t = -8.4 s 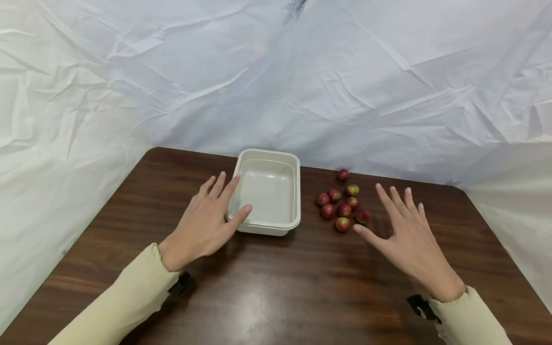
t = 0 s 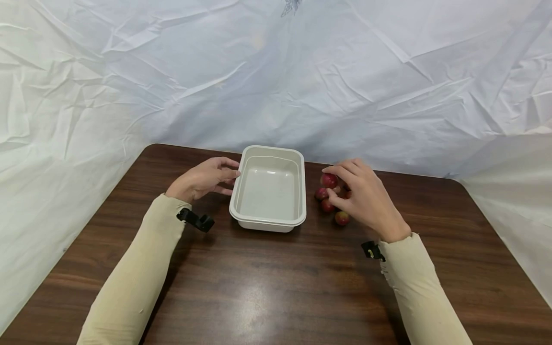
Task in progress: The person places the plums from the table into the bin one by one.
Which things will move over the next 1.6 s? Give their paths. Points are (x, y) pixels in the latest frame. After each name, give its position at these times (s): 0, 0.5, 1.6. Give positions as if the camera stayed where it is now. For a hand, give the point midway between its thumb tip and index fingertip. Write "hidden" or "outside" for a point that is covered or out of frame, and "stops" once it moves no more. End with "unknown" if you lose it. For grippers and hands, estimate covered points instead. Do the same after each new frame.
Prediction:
red and yellow-green plum: (329, 180) (320, 182) (305, 188)
right hand: (329, 182) (320, 182) (305, 189)

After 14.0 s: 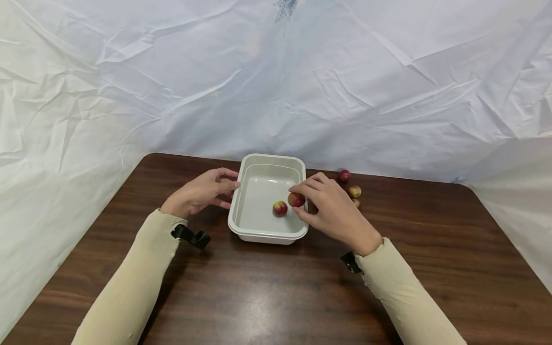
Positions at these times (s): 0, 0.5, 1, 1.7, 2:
red and yellow plum: (297, 199) (293, 203) (285, 221) stops
right hand: (293, 201) (292, 207) (294, 205) (313, 188) unknown

